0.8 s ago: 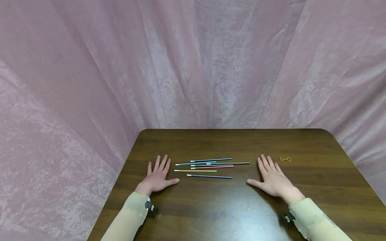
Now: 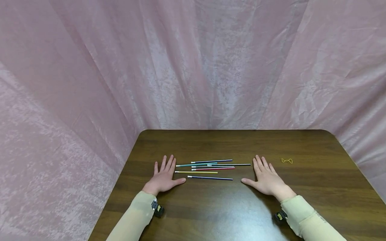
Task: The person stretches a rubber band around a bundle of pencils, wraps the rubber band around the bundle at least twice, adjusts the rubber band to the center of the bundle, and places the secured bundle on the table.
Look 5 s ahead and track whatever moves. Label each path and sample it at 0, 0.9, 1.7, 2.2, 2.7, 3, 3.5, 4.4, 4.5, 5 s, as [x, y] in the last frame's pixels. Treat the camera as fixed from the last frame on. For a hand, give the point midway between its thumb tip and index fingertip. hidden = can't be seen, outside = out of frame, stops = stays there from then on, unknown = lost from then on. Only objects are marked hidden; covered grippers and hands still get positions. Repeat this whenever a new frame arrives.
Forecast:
left hand: [179, 168] [182, 167] [189, 167] [193, 166] [194, 167] [194, 166] [193, 167] [192, 162] stops

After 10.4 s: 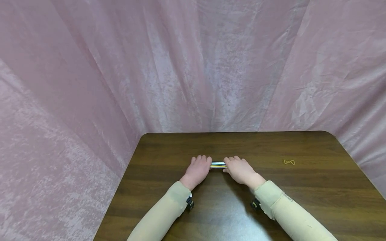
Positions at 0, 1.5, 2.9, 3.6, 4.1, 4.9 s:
right hand: [223, 168] [235, 162] [231, 161] [235, 163] stops

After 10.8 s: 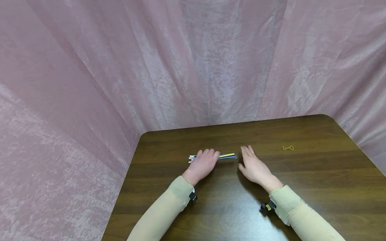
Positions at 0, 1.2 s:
right hand: [240, 154] [288, 149]

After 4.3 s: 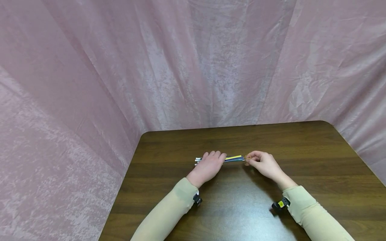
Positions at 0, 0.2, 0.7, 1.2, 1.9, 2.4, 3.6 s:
yellow rubber band: [247, 159] [246, 159] [243, 160] [244, 158] [241, 159] [239, 160] [233, 158]
right hand: [244, 159] [242, 159] [240, 157] [240, 157] [239, 158] [238, 157] [232, 163]

